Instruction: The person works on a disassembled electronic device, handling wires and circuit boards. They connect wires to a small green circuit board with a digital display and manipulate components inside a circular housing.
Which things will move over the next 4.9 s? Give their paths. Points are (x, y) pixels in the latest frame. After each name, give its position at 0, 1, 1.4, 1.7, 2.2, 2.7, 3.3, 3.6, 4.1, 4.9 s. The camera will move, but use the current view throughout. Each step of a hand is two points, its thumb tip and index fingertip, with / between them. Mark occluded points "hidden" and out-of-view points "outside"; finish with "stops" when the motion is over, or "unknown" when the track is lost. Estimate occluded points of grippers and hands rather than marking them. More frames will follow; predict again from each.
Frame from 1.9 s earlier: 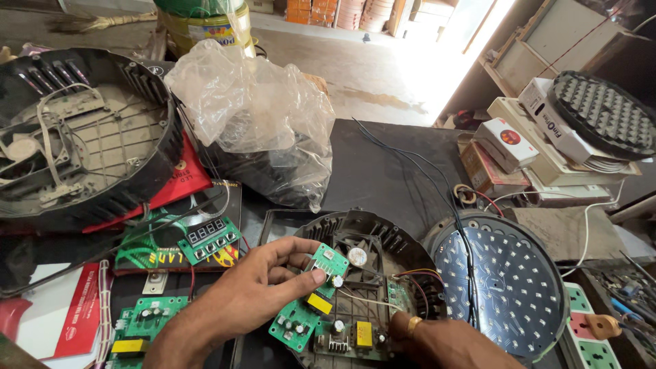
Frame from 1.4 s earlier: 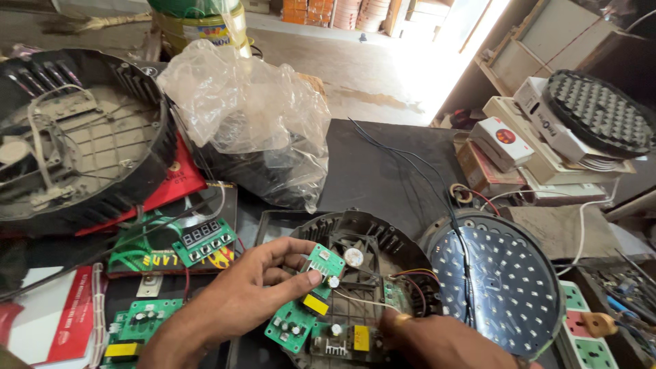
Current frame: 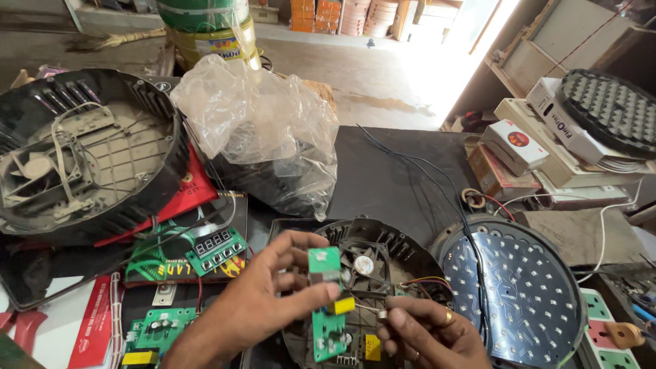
narrow green circuit board with yellow transformer: (328, 303) (329, 314) (327, 314) (332, 313) (332, 305) (332, 297) (335, 296) (339, 293) (343, 285) (340, 276)
thin red and black wire with white plug: (382, 314) (398, 307) (406, 315) (385, 326) (354, 338) (351, 334) (349, 328) (351, 326) (355, 320) (373, 303)
left hand: (330, 292)/(328, 247) (331, 295)/(336, 258) (332, 290)/(335, 258) (337, 291)/(340, 260) (343, 287)/(331, 250) (344, 279)/(322, 241) (347, 282)/(324, 240) (354, 288)/(330, 243) (358, 291)/(332, 240) (344, 260)/(314, 233)
right hand: (402, 318)/(390, 306) (416, 314)/(406, 300) (426, 316)/(415, 304) (402, 324)/(396, 315) (372, 334)/(373, 325) (365, 331)/(370, 324) (356, 331)/(362, 325) (357, 331)/(364, 324) (359, 330)/(366, 322) (356, 328)/(374, 308)

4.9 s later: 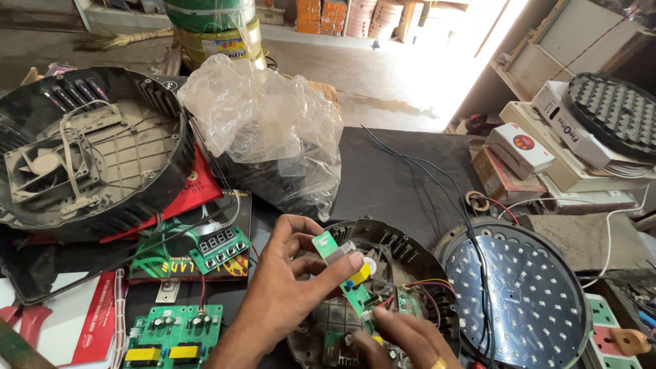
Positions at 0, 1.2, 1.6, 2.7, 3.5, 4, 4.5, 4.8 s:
narrow green circuit board with yellow transformer: (348, 278) (356, 273) (347, 312) (338, 322) (338, 320) (341, 321) (344, 319) (337, 322)
thin red and black wire with white plug: (381, 305) (391, 295) (377, 339) (370, 351) (367, 350) (372, 349) (373, 347) (366, 348)
left hand: (353, 262)/(324, 234) (328, 254)/(342, 237) (327, 277)/(346, 255) (323, 285)/(338, 267) (320, 279)/(335, 267) (324, 285)/(341, 269) (325, 283)/(338, 268) (319, 287)/(334, 269)
right hand: (364, 330)/(382, 310) (399, 322)/(406, 302) (414, 361)/(417, 348) (411, 361)/(414, 355) (426, 360)/(418, 346) (426, 348)/(418, 344) (424, 351)/(419, 348) (421, 358)/(415, 352)

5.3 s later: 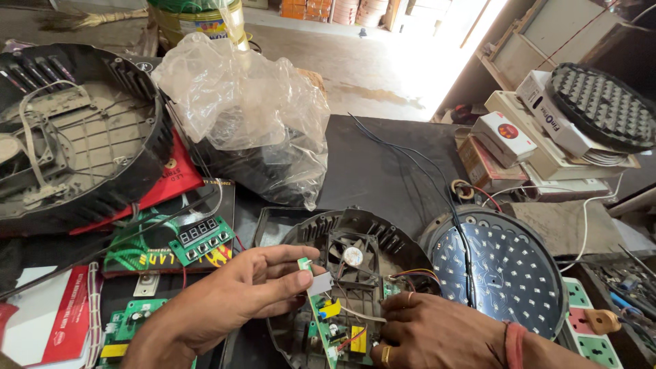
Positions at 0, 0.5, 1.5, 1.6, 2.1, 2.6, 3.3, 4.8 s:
narrow green circuit board with yellow transformer: (322, 312) (324, 311) (347, 295) (346, 297) (351, 298) (351, 295) stops
thin red and black wire with white plug: (352, 338) (356, 337) (371, 322) (370, 324) (374, 324) (373, 322) stops
left hand: (306, 276)/(321, 258) (306, 277)/(322, 259) (333, 256)/(344, 258) (333, 256)/(344, 259) (335, 263)/(347, 260) (334, 262)/(345, 258) (335, 259)/(345, 256) (338, 257)/(348, 252)
right hand: outside/(394, 353) (405, 345)/(396, 341) (399, 345)/(401, 333) (396, 348)/(398, 337) (389, 343)/(387, 333) (389, 343)/(389, 335) (392, 345)/(390, 331) (390, 333)/(387, 326)

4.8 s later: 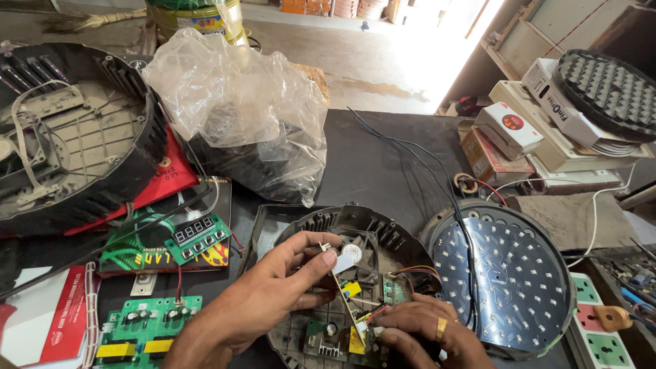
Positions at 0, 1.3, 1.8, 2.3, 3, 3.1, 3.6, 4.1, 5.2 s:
narrow green circuit board with yellow transformer: (346, 292) (353, 291) (352, 278) (356, 274) (344, 271) (331, 262) (318, 260) (338, 280) (305, 330)
thin red and black wire with white plug: (367, 318) hidden hidden hidden hidden hidden (362, 279) hidden hidden
thin red wire with white plug: (377, 331) (379, 320) (381, 301) (387, 287) (390, 283) (383, 280) (375, 281) (390, 290) (365, 296)
left hand: (331, 257)/(343, 251) (343, 260)/(353, 244) (338, 252)/(345, 236) (327, 253)/(334, 243) (309, 252)/(322, 237) (300, 247)/(314, 223) (287, 240)/(299, 224) (308, 285)/(313, 250) outside/(310, 280)
right hand: (387, 333)/(384, 326) (377, 329)/(378, 329) (371, 336)/(388, 309) (390, 320)/(395, 296) (388, 316)/(408, 282) (405, 309)/(428, 277) (443, 299)/(444, 287) (373, 333)/(392, 300) (353, 329)/(358, 317)

